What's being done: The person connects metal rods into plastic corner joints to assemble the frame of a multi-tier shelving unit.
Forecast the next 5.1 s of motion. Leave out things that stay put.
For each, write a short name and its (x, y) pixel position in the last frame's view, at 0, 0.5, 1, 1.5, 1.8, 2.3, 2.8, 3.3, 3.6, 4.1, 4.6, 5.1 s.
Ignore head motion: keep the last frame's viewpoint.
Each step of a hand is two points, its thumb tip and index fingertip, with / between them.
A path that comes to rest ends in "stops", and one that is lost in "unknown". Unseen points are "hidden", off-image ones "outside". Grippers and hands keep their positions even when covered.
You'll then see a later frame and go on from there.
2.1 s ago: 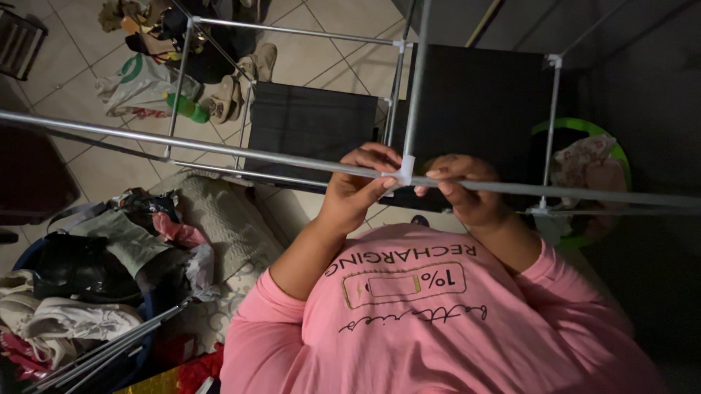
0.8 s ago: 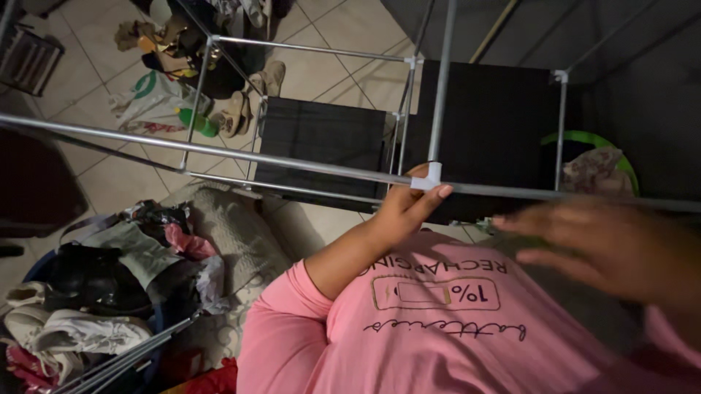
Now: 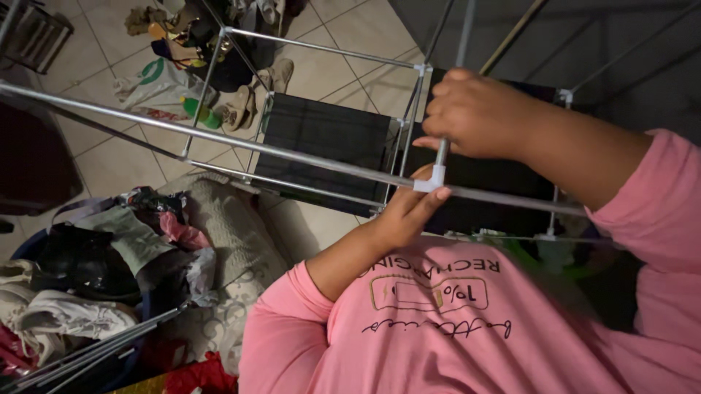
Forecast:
metal rod shelving frame with black shelves: (407, 151) (412, 152) (406, 152) (406, 148) (412, 147) (424, 150) (422, 149) (420, 155) (421, 154) (417, 148) (411, 145) (409, 137)
left hand: (444, 190)/(450, 181) (443, 195)/(449, 180) (441, 194)/(439, 193) (434, 190)/(436, 191) (429, 189)/(430, 194) (427, 181)/(432, 197) (431, 181)/(436, 195) (431, 189)/(439, 198) (424, 195)/(445, 203) (423, 186)/(443, 198) (419, 176)/(431, 194) (429, 168)/(429, 182)
right hand: (423, 149)/(445, 137) (425, 145)/(447, 139) (416, 144)/(437, 140) (430, 142)/(424, 126) (473, 147)/(448, 110) (473, 211)/(499, 205) (472, 209)/(496, 201) (457, 215)/(477, 197) (487, 144)/(511, 106) (451, 40)/(479, 51) (443, 36)/(478, 30) (450, 53)/(453, 51)

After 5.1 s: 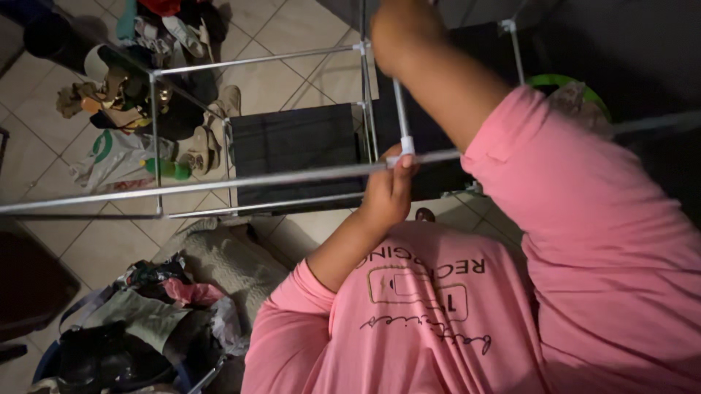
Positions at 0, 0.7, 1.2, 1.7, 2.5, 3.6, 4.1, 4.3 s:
metal rod shelving frame with black shelves: (378, 131) (386, 131) (403, 125) (407, 126) (409, 127) (409, 128) (404, 130) (402, 130)
left hand: (407, 156)/(413, 168) (416, 217)/(402, 180) (400, 167)/(374, 167) (404, 163)/(377, 164) (413, 165)/(385, 166) (396, 173)/(361, 171) stops
right hand: (388, 36)/(390, 33) (409, 153)/(415, 113) (434, 170)/(431, 146) (436, 167)/(438, 146) (438, 168)/(436, 149) (472, 164)/(500, 154) (469, 163)/(494, 152) (468, 167)/(492, 155)

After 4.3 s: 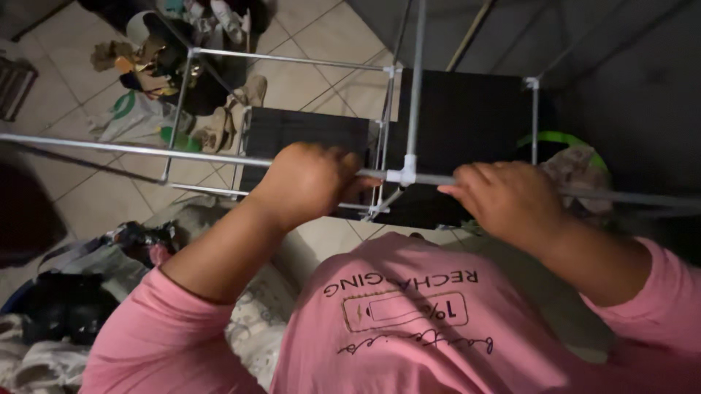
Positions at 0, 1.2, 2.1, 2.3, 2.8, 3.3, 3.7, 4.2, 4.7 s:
metal rod shelving frame with black shelves: (391, 144) (387, 150) (384, 155) (386, 154) (381, 145) (374, 150) (369, 155) (369, 145) (385, 151)
left hand: (371, 187)/(343, 173) (411, 183)/(416, 196) (408, 199)/(416, 205) (409, 199)/(412, 200) (406, 198)/(404, 198) (348, 180)/(358, 164) (356, 241)/(346, 229) (379, 210)/(368, 197) (393, 220)/(370, 205)
right hand: (445, 194)/(470, 189) (417, 158)/(414, 128) (400, 126)/(416, 99) (386, 119)/(410, 103) (378, 109)/(406, 101) (381, 118)/(402, 106) (376, 131)/(397, 115) (370, 124)/(396, 113) (413, 119)/(416, 96)

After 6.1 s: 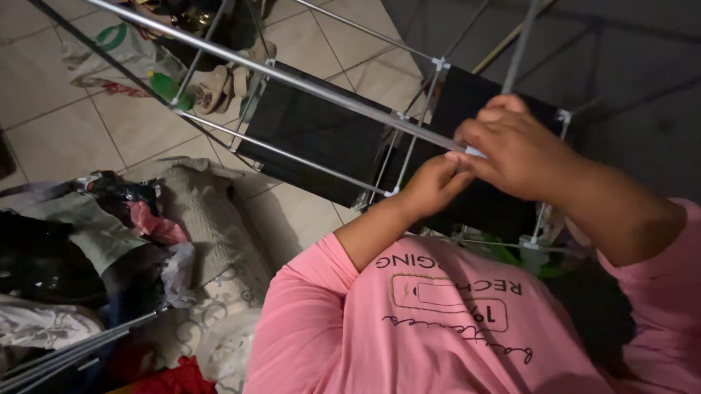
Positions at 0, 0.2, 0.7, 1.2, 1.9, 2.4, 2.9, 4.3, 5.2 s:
metal rod shelving frame with black shelves: (418, 134) (412, 136) (407, 127) (431, 122) (448, 133) (470, 120) (481, 127) (392, 167) (364, 233)
left hand: (470, 176)/(463, 175) (472, 177)/(467, 173) (470, 174)/(468, 170) (464, 173)/(469, 170) (471, 170)/(472, 165) (474, 177)/(479, 163) (473, 182)/(483, 160) (319, 263)/(319, 262) (279, 371)/(268, 375)
right hand: (455, 162)/(462, 144) (455, 162)/(462, 147) (442, 164)/(450, 150) (453, 170)/(445, 112) (404, 135)/(435, 135) (405, 152)/(449, 137) (415, 148)/(452, 118) (372, 228)/(359, 216) (351, 301)/(351, 296)

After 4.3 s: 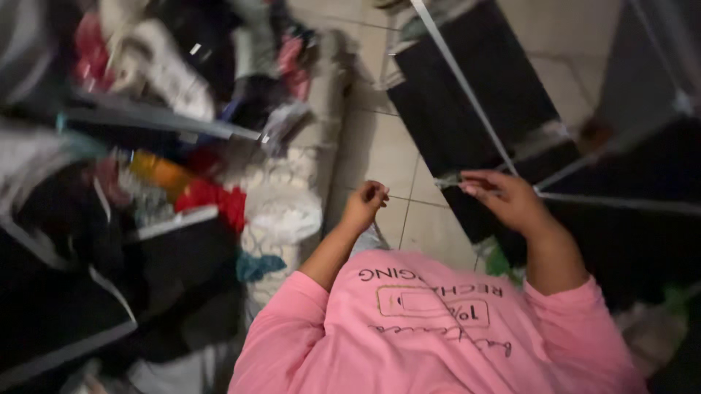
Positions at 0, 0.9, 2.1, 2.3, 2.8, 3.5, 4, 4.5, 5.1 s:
metal rod shelving frame with black shelves: (537, 153) (488, 176) (566, 146) stops
white plastic corner connector: hidden hidden (205, 284) (265, 255) (464, 197) (510, 177) (535, 181) (537, 182) (537, 192)
left hand: (386, 190)/(384, 190) (281, 247)/(271, 243) (217, 280)/(202, 285) (269, 257)/(257, 252) (461, 202)/(463, 190) (516, 185)/(513, 172) (539, 185)/(539, 175) (540, 187)/(542, 176) (536, 196)/(545, 188)
right hand: (471, 190)/(465, 175) (386, 239)/(386, 236) (393, 244)/(389, 244) (423, 252)/(417, 251) (501, 241)/(504, 231) (553, 200)/(554, 194) (548, 197)/(556, 176) (557, 199)/(560, 182) (531, 203)/(532, 189)

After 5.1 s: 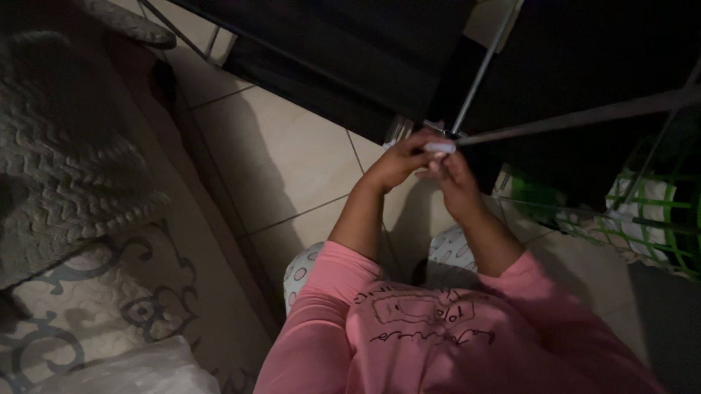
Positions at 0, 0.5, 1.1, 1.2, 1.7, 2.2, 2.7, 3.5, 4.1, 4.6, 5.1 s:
metal rod shelving frame with black shelves: (466, 71) (466, 71) (447, 71) (447, 72) (440, 80) (448, 73) (451, 74) (451, 69) stops
white plastic corner connector: (439, 149) (446, 167) (488, 123) (489, 121) (468, 123) (473, 119) (465, 126) (447, 127) (447, 122) (453, 116) (446, 126)
left hand: (438, 157)/(448, 142) (437, 157)/(445, 147) (426, 123)/(432, 120) (427, 122)/(433, 119) (431, 134)/(432, 128) (428, 129)/(436, 125) (430, 123)/(437, 121) (427, 119)/(432, 121) (425, 116)/(434, 118) (429, 128)/(434, 116) (429, 124)/(434, 118)
right hand: (435, 165)/(434, 144) (435, 175)/(434, 158) (477, 132)/(469, 131) (477, 128)/(466, 132) (455, 129)/(455, 113) (461, 125)/(478, 89) (464, 134)/(467, 99) (451, 134)/(449, 118) (451, 132)/(445, 124) (463, 125)/(458, 104) (459, 136)/(453, 119)

